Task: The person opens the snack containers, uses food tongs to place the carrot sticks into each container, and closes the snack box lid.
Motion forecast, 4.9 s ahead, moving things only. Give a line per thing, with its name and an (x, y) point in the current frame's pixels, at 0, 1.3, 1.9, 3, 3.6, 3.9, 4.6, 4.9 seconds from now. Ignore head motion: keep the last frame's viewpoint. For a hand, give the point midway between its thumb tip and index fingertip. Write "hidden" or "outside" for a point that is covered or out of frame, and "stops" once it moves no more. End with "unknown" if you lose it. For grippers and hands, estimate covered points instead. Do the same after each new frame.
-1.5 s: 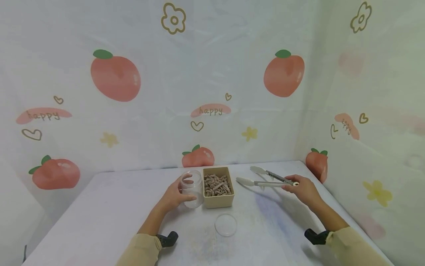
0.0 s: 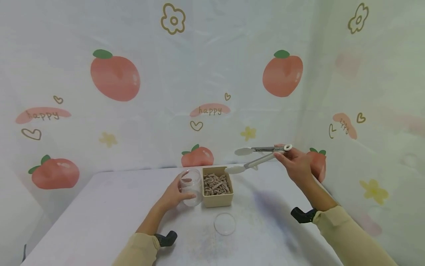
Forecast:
metal tongs with white tips: (260, 155) (240, 169) (233, 169) (232, 174) stops
left hand: (189, 184) (190, 178) stops
right hand: (274, 151) (251, 160) (238, 162) (226, 177) (229, 177) (230, 178) (230, 176) (232, 174)

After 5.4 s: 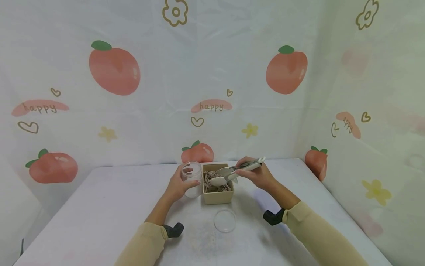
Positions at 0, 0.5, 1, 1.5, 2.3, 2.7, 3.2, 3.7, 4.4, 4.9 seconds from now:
metal tongs with white tips: (236, 170) (238, 167) (239, 161) (237, 151) (213, 153) (212, 156) (210, 156) (215, 154) (233, 156) (239, 164)
bunch of brownish snack sticks: (216, 178) (217, 175) (217, 169) (210, 157) (191, 163) (191, 166) (191, 177) hidden hidden hidden
right hand: (234, 170) (236, 167) (238, 162) (235, 151) (210, 154) (209, 156) (208, 156) (214, 153) (233, 155) (239, 164)

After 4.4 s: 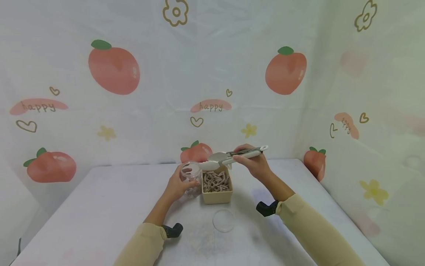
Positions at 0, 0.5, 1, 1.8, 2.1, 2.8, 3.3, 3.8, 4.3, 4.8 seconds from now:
metal tongs with white tips: (232, 156) (238, 164) (233, 168) (228, 171) (228, 171) (227, 171) (226, 169) (229, 168) (234, 164) (238, 161)
bunch of brownish snack sticks: hidden hidden hidden hidden hidden hidden (211, 179) (212, 176) (214, 173) (216, 169)
right hand: (232, 155) (239, 164) (232, 167) (226, 171) (226, 171) (224, 171) (223, 170) (224, 169) (232, 165) (235, 162)

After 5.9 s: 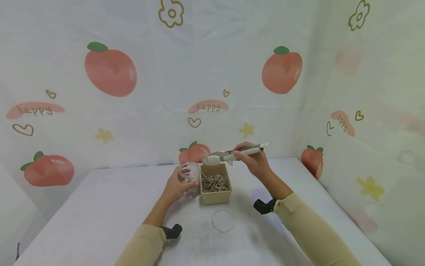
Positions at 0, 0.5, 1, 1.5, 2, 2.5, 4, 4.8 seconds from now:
metal tongs with white tips: (234, 152) (222, 148) (212, 155) (221, 153) (235, 155) (235, 166) (228, 171) (232, 165)
bunch of brownish snack sticks: (211, 159) (196, 157) hidden hidden hidden hidden hidden hidden
right hand: (232, 153) (219, 148) (209, 155) (219, 153) (234, 155) (234, 165) (224, 171) (229, 165)

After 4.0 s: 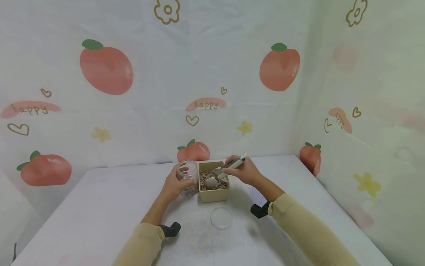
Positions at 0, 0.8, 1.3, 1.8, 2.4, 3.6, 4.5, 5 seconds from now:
metal tongs with white tips: (226, 169) (230, 163) (232, 160) (232, 160) (235, 155) (229, 141) (213, 154) (210, 155)
bunch of brownish snack sticks: (211, 181) (211, 173) (211, 169) (210, 168) (211, 162) (201, 145) (189, 160) (188, 165)
right hand: (222, 169) (227, 164) (230, 160) (230, 160) (234, 155) (227, 141) (210, 154) (207, 155)

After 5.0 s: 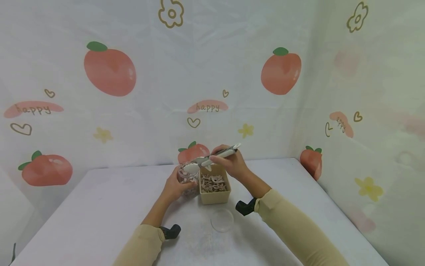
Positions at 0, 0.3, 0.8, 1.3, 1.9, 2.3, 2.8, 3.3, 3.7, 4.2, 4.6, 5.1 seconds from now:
metal tongs with white tips: (212, 157) (212, 157) (222, 153) (234, 156) (234, 167) (234, 166) (230, 169) (230, 170) (231, 170) (234, 165) (235, 163) (235, 161)
bunch of brownish snack sticks: hidden hidden hidden hidden hidden hidden hidden (216, 183) (216, 182) (217, 178) (216, 175) (214, 172)
right hand: (209, 157) (210, 156) (221, 153) (233, 156) (233, 165) (232, 163) (227, 168) (228, 170) (228, 170) (232, 165) (233, 162) (233, 161)

